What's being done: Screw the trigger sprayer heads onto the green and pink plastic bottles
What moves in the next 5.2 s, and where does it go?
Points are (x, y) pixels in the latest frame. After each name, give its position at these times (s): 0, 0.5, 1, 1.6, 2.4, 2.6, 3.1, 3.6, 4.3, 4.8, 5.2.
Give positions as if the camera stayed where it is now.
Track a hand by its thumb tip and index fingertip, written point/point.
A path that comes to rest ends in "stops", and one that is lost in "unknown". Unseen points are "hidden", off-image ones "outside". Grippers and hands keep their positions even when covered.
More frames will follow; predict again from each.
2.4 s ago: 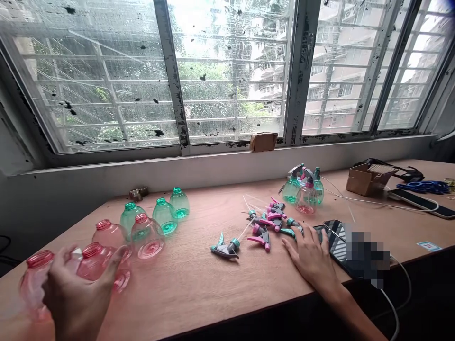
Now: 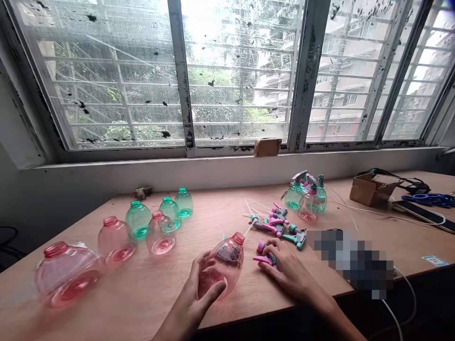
ribbed pink plastic bottle: (222, 267) (207, 257) (201, 254) (204, 257) (224, 272) (226, 274) (228, 279) (239, 280) stops
pink and grey trigger sprayer head: (267, 254) (271, 248) (269, 250) (271, 252) (266, 257) (272, 253) (270, 262) (280, 254) (280, 256) stops
left hand: (221, 278)/(214, 254) (203, 262)/(192, 251) (191, 256)/(185, 247) (189, 254)/(189, 245) (217, 274)/(213, 252) (223, 287)/(212, 251) (226, 288)/(217, 251) (224, 294)/(223, 257) (224, 300)/(221, 256) (226, 300)/(222, 255) (223, 294)/(221, 257)
right hand: (262, 261)/(261, 258) (270, 257)/(267, 252) (274, 260)/(262, 236) (279, 262)/(261, 240) (270, 258)/(263, 245) (276, 255)/(277, 229) (262, 278)/(258, 269) (269, 257)/(265, 260) (267, 272)/(268, 263) stops

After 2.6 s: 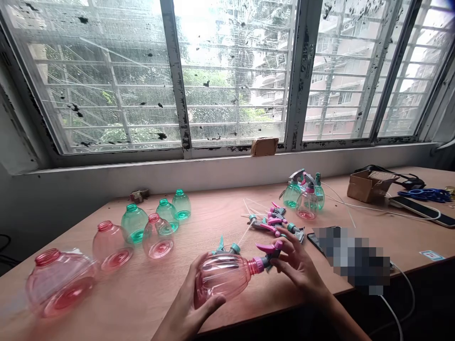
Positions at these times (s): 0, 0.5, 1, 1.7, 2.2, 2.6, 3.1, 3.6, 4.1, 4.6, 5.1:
ribbed pink plastic bottle: (225, 277) (227, 281) (238, 283) stops
pink and grey trigger sprayer head: (271, 254) (269, 262) (278, 254) (279, 257) (281, 257) stops
left hand: (221, 290)/(210, 254) (224, 292)/(215, 254) (222, 297)/(221, 259) (222, 304)/(219, 258) (225, 304)/(220, 258) (221, 297)/(219, 259) (226, 315)/(220, 262) (224, 306)/(219, 261) (220, 297)/(218, 258) (220, 305)/(217, 258) (226, 319)/(217, 258)
right hand: (274, 256)/(275, 229) (261, 280)/(257, 270) (268, 258)/(264, 261) (265, 273)/(266, 264) (267, 272)/(267, 263) (266, 274)/(266, 265) (267, 268)/(267, 263) (268, 269)/(266, 261) (266, 275)/(267, 265) stops

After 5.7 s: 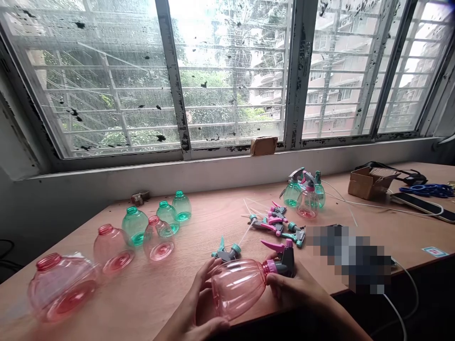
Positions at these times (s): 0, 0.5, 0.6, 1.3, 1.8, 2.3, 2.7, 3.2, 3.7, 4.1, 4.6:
left hand: (222, 320)/(214, 260) (224, 312)/(217, 258) (225, 318)/(217, 260) (227, 328)/(214, 259) (226, 318)/(217, 258) (222, 307)/(220, 262) (225, 322)/(220, 261) (228, 331)/(218, 261) (228, 330)/(218, 261) (221, 308)/(218, 260) (217, 304)/(217, 259)

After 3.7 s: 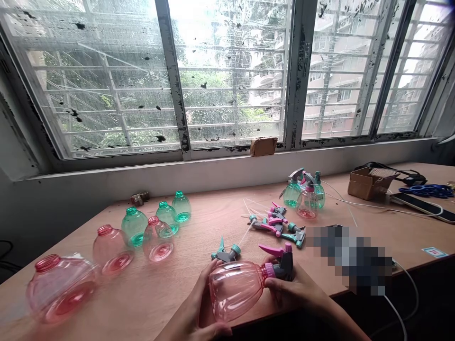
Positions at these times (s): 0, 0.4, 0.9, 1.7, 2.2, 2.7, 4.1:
left hand: (228, 331)/(218, 262) (221, 309)/(217, 261) (217, 305)/(216, 260) (227, 326)/(217, 261) (224, 318)/(216, 260) (218, 308)/(216, 260) (227, 327)/(218, 262)

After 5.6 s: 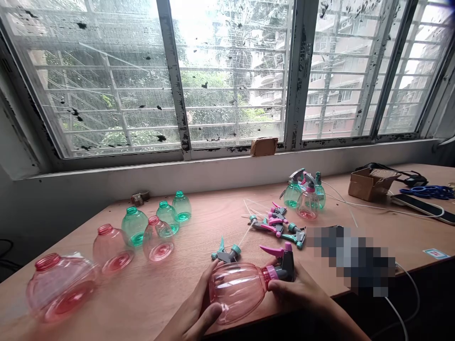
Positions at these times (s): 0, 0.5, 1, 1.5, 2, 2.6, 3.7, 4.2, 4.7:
left hand: (216, 303)/(218, 261) (222, 319)/(221, 263) (226, 327)/(220, 263) (226, 323)/(220, 263) (221, 311)/(217, 262) (218, 304)/(218, 260) (221, 329)/(217, 264) (215, 308)/(216, 261) (213, 313)/(216, 261)
right hand: (267, 285)/(267, 272) (267, 281)/(267, 271) (267, 282)/(267, 272) (267, 280)/(269, 267) (271, 268)/(268, 264) (268, 276)/(266, 269) (267, 276)/(266, 272) (266, 280)/(261, 270) (266, 283)/(259, 266)

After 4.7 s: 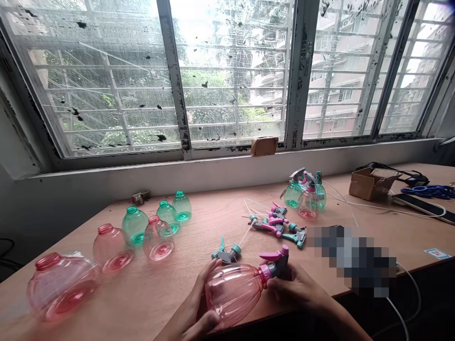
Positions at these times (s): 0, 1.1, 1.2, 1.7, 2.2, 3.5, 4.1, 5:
ribbed pink plastic bottle: (234, 293) (235, 292) (235, 292) (236, 296) (242, 292) (344, 214) (333, 209) (333, 210)
pink and grey trigger sprayer head: (279, 263) (281, 268) (280, 267) (279, 264) (279, 257) (362, 184) (341, 185) (340, 185)
pink and grey trigger sprayer head: (269, 227) (269, 227) (269, 227) (269, 227) (269, 227) (269, 227) (269, 227) (267, 240)
left hand: (213, 312)/(216, 261) (221, 321)/(218, 261) (221, 322)/(218, 263) (228, 340)/(222, 271) (239, 330)/(227, 270) (237, 328)/(243, 294) (238, 326)/(245, 307) (157, 252)/(134, 236)
right hand: (266, 283)/(259, 266) (268, 275)/(263, 272) (269, 273)/(263, 271) (267, 265)/(274, 278) (267, 256)/(280, 274) (350, 193)/(352, 193) (330, 190)/(337, 194) (271, 259)/(262, 250)

